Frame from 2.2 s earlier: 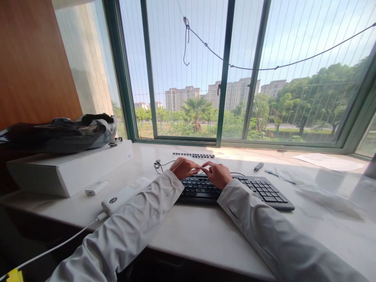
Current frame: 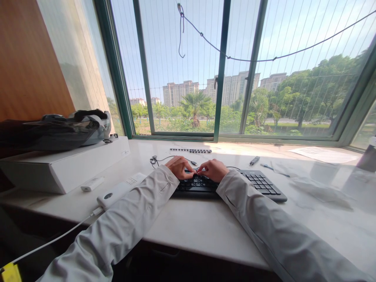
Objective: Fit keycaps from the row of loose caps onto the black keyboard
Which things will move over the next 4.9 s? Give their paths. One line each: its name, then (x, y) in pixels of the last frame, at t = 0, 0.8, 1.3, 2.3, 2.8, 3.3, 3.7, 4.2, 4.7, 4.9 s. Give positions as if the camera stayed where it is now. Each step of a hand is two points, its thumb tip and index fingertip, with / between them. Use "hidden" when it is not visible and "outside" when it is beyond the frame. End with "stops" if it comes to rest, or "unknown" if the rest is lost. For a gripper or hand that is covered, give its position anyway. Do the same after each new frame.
left hand: (193, 173)/(197, 172) (199, 175)/(191, 176) (199, 175)/(193, 176) (186, 159)/(183, 162) (189, 156)/(185, 158) (192, 152)/(189, 151) (191, 153)/(189, 152) (191, 150)/(190, 150) (202, 149)/(199, 148) (198, 151)/(195, 152)
right hand: (198, 174)/(199, 172) (200, 174)/(202, 177) (201, 176)/(204, 176) (202, 173)/(195, 173) (205, 170)/(204, 163) (205, 173)/(204, 166) (206, 170)/(205, 166) (206, 171)/(206, 166) (210, 168)/(210, 163) (210, 164)/(211, 162)

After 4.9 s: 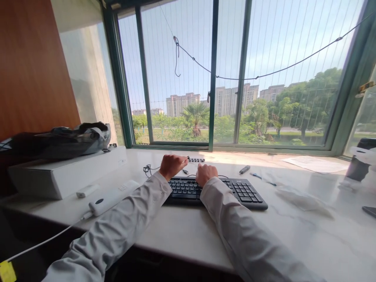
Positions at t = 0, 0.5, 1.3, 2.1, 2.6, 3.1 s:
small black keycap: (188, 157) (187, 165) (195, 173) (195, 172) (192, 175) (190, 183)
left hand: (187, 160)/(184, 161) (186, 167)/(186, 168) (192, 175)/(187, 177) (195, 175)/(195, 168) (192, 177)/(193, 174) (189, 183)/(191, 180)
right hand: (198, 172)/(200, 170) (190, 161)/(193, 161) (198, 173)/(200, 170) (195, 174)/(197, 170) (195, 175)/(197, 171) (195, 180)/(198, 180)

